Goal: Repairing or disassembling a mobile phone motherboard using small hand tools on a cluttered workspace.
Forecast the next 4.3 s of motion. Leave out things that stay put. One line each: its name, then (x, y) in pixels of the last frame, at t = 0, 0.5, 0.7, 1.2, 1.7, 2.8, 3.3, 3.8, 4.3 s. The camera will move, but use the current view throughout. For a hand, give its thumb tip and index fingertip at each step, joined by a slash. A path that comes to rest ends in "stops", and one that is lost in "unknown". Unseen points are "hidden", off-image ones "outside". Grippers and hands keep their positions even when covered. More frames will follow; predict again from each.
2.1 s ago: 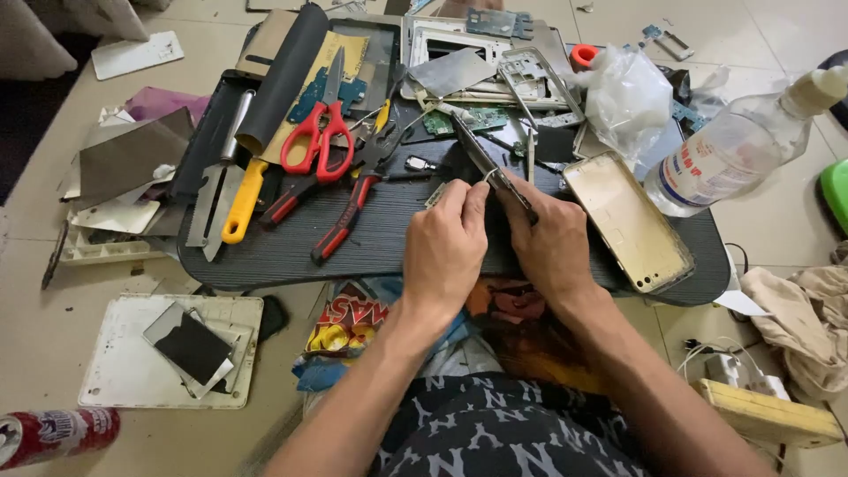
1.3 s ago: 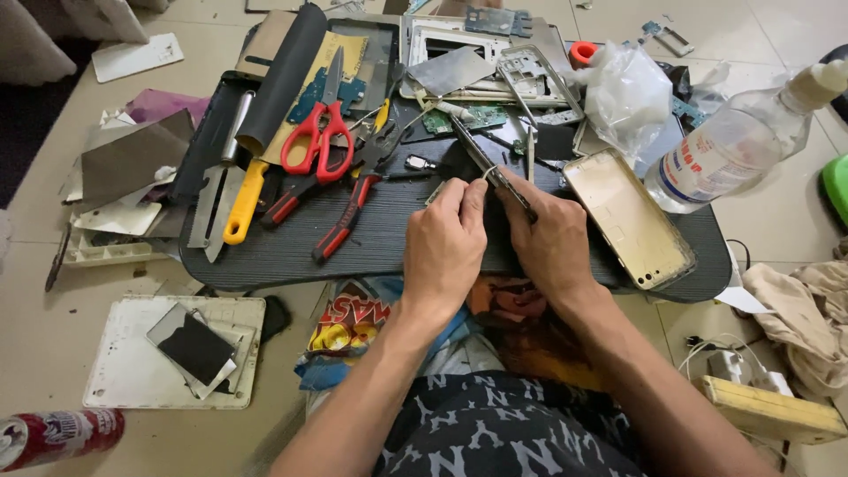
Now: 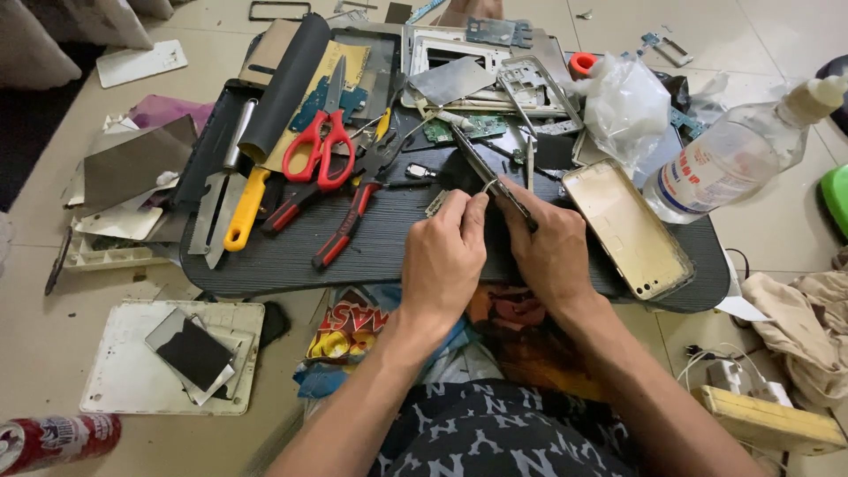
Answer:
dark phone body: (492, 176) (490, 177) (489, 176) (488, 177) (489, 179) (507, 165) stops
curved metal tweezers: (484, 192) (485, 197) (485, 196) (482, 198) (486, 200) (431, 176) hidden hidden hidden
left hand: (483, 197)/(477, 226) (487, 204)/(473, 228) (488, 206)/(474, 229) (484, 205)/(471, 229) (489, 208)/(474, 233) (432, 191)/(433, 179) (417, 192)/(429, 149) (448, 206)/(438, 187) (437, 199)/(438, 182)
right hand: (507, 201)/(498, 180) (509, 208)/(499, 180) (507, 207)/(499, 180) (506, 206)/(498, 178) (507, 205)/(499, 180) (518, 191)/(511, 167) stops

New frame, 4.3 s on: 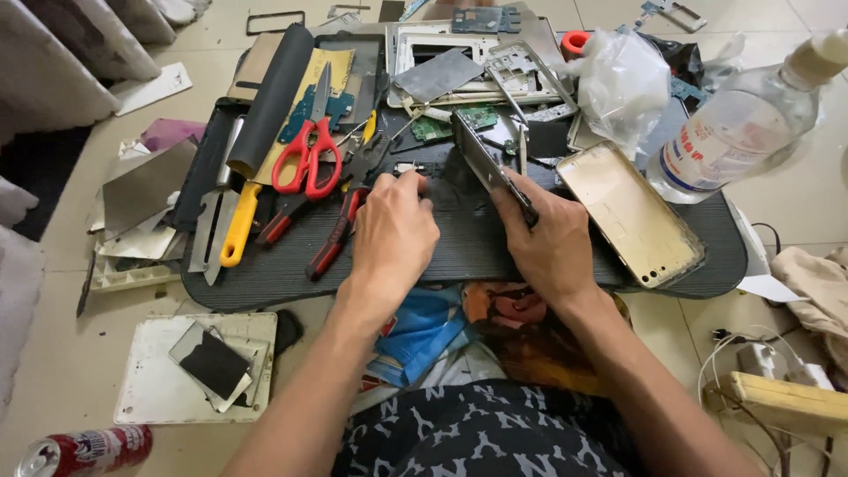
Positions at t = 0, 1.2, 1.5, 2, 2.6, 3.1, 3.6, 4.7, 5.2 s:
dark phone body: (490, 166) (546, 155) (529, 167) (486, 174) (477, 170) (471, 173) (472, 177) (466, 179) (463, 177)
double-edge razor blade: hidden (478, 219) (480, 223) (467, 213) (464, 178) (466, 192) (461, 191) (465, 187) hidden
left hand: (422, 204)/(423, 187) (466, 223)/(468, 205) (465, 223)/(461, 197) (472, 234)/(462, 220) (465, 193)/(471, 197) (460, 208)/(478, 211) (458, 204)/(473, 212) (458, 199)/(465, 215) (459, 200)/(462, 219)
right hand: (498, 191)/(492, 170) (557, 183)/(544, 203) (536, 189)/(531, 197) (496, 200)/(491, 172) (492, 201)/(487, 171) (489, 205)/(483, 175) (491, 207)/(482, 175) (487, 212)/(475, 173) (487, 213)/(474, 172)

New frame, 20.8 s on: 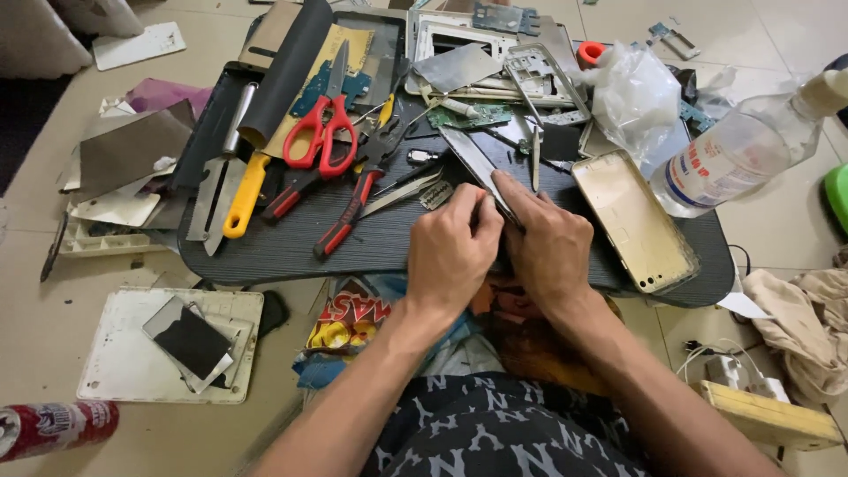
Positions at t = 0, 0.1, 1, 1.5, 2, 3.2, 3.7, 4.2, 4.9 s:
dark phone body: (477, 171) (476, 171) (479, 169) (480, 168) (489, 169) stops
left hand: (490, 202)/(489, 210) (485, 193)/(484, 203) (487, 194)/(487, 206) (492, 198)/(490, 207) (494, 196)/(494, 205) (503, 181)/(497, 192) (495, 184)/(495, 199) (491, 181)/(496, 200) (493, 187)/(498, 211)

